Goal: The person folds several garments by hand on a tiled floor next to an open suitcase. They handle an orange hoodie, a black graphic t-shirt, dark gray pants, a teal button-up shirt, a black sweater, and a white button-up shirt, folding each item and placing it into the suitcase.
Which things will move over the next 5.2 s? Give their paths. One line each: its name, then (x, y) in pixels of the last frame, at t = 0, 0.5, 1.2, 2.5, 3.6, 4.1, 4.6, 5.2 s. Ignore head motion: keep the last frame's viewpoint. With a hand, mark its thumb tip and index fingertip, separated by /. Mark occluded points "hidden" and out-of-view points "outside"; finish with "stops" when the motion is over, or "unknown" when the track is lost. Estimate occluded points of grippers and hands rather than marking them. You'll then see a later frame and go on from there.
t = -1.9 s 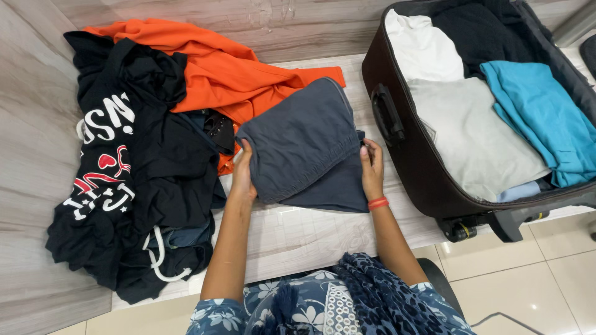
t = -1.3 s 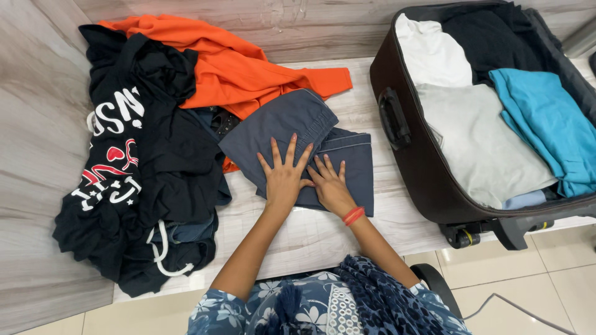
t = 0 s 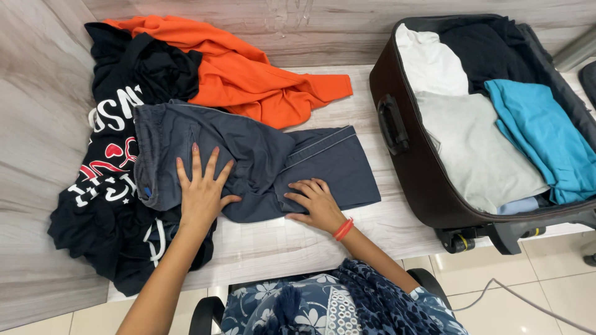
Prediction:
dark gray track pants: (256, 166) (193, 139) (208, 164) (215, 171) (289, 174) (277, 177) (273, 130) (280, 130)
left hand: (241, 200)/(232, 162) (94, 128)/(93, 124) (265, 172)/(261, 149) (256, 206)/(269, 194) (249, 178)/(217, 162) (196, 144)/(194, 158) (212, 144)/(183, 126) (251, 195)/(265, 190)
right hand: (286, 218)/(286, 196) (310, 184)/(311, 184) (313, 187)/(312, 164) (270, 171)/(274, 167) (285, 145)/(297, 122) (310, 129)/(315, 130) (327, 124)/(324, 111) (267, 205)/(263, 197)

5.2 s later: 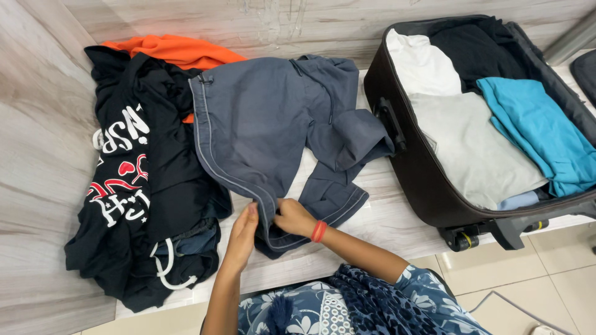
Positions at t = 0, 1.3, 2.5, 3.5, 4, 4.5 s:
dark gray track pants: (279, 140) (289, 132) (283, 141) (299, 148) (256, 130) (263, 127)
left hand: (252, 204)/(266, 199) (286, 175)/(258, 159) (305, 237)/(312, 238) (227, 136)/(233, 134) (215, 136)/(205, 126) (294, 140)/(295, 135)
right hand: (269, 213)/(266, 206) (301, 162)/(295, 159) (292, 156)/(296, 150) (372, 91)/(371, 94) (321, 159)/(325, 145) (402, 109)/(401, 105)

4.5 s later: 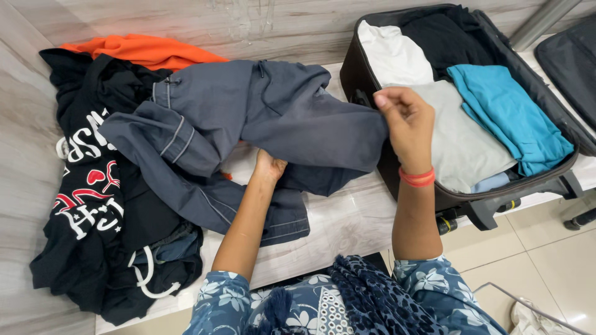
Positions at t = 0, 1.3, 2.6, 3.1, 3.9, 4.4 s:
dark gray track pants: (242, 126) (243, 131) (237, 134) (233, 125) (247, 131) (257, 142)
left hand: (276, 137)/(277, 131) (298, 151)/(302, 146) (267, 155)/(271, 154) (282, 152)/(292, 143) (284, 143)/(269, 123) (270, 163)/(270, 170)
right hand: (378, 99)/(378, 95) (319, 133)/(323, 134) (316, 138)/(317, 137) (340, 77)/(331, 78) (318, 133)/(321, 131) (417, 98)/(405, 104)

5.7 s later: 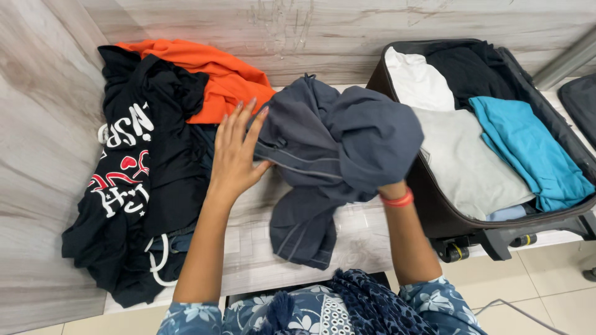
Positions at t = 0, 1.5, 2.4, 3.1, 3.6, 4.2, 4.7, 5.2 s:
dark gray track pants: (326, 154) (220, 78) (226, 89) (218, 86) stops
teal shirt: (531, 151) (531, 151) (531, 151) (531, 151) (513, 150) (548, 133) (441, 76) (305, 189)
left hand: (272, 162)/(263, 110) (186, 76)/(167, 41) (180, 69)/(156, 64) (324, 50)/(329, 21) (511, 160)/(516, 134) (555, 130)/(526, 109) (440, 136)/(415, 82) (283, 198)/(263, 177)
right hand: (359, 150)/(363, 135) (291, 122)/(288, 95) (294, 117)/(300, 93) (394, 81)/(390, 78) (499, 159)/(527, 140) outside (547, 115)/outside (327, 197)/(334, 157)

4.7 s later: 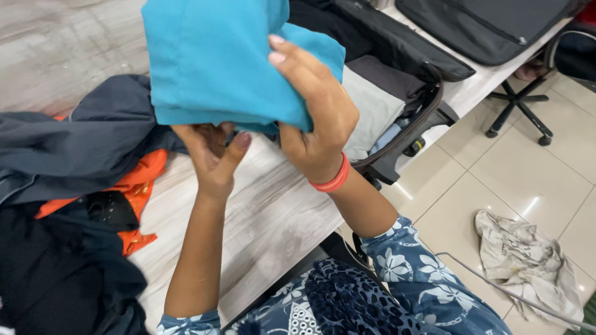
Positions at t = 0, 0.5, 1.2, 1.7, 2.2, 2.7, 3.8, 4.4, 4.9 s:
teal shirt: (237, 65) (217, 212) (212, 211) (164, 214) (112, 244) (198, 202) (208, 159) (173, 103) (190, 195)
left hand: (247, 136)/(193, 95) (183, 241)/(152, 233) (202, 251)/(173, 233) (6, 299)/outside (27, 314)/outside (209, 209)/(160, 176) (164, 98)/(119, 85) outside (73, 204)/(68, 190)
right hand: (286, 94)/(278, 52) (225, 217)/(215, 175) (248, 226)/(221, 203) (279, 164)/(272, 165) (221, 220)/(217, 190) (272, 145)/(256, 130) (210, 148)/(258, 111) outside (237, 132)/(241, 131)

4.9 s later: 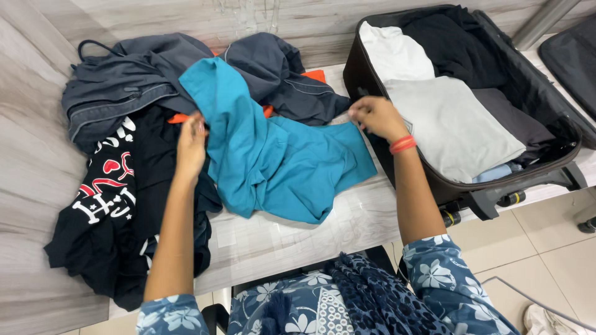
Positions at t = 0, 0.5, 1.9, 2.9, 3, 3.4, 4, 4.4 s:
teal shirt: (275, 154) (271, 157) (294, 90) (292, 112) (294, 111) (295, 118) (293, 123) (292, 123)
left hand: (203, 118)/(201, 107) (230, 167)/(226, 162) (177, 49)/(116, 5) (251, 157)/(262, 152) (260, 167)/(266, 154) (246, 177)/(240, 165) (267, 198)/(276, 198) (260, 195)/(268, 196)
right hand: (352, 113)/(353, 114) (328, 153)/(333, 152) (372, 35)/outside (284, 143)/(274, 141) (283, 147)/(278, 142) (309, 136)/(306, 125) (277, 193)/(280, 190) (274, 197)/(274, 194)

